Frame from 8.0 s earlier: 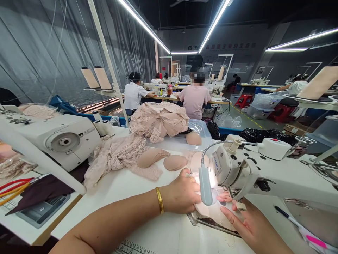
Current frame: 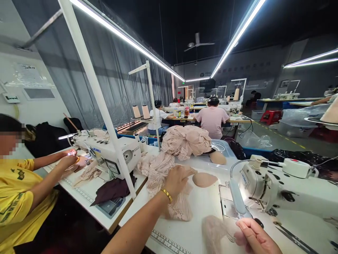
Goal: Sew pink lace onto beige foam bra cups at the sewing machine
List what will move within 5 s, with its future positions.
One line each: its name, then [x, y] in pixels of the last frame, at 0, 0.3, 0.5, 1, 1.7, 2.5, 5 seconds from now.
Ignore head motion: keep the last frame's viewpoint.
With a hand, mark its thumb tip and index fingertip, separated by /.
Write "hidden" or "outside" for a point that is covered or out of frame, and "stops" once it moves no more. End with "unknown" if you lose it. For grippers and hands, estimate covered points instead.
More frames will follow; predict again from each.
beige foam bra cup with pink lace: hidden [222, 235] [228, 245] [220, 240] [222, 249] [236, 222] [241, 222]
loose pink lace piece: [177, 202] [178, 201] [177, 200] [177, 188] stops
left hand: [187, 178]/[187, 172] [184, 170]/[183, 171] [189, 168]/[190, 175] [234, 245]/[237, 220] outside/[232, 234] [223, 224]/[220, 222] [232, 209]/[230, 209]

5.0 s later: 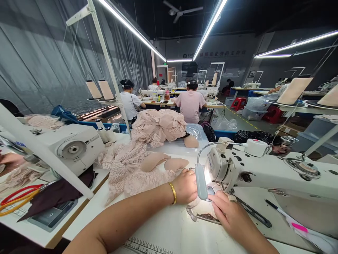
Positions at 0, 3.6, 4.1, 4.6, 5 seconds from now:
beige foam bra cup with pink lace: [203, 206] [205, 236] [210, 244] [211, 239] [215, 246]
left hand: [198, 193]/[196, 193] [199, 212]/[202, 211] [200, 224]/[204, 214] [205, 221]/[206, 210] outside

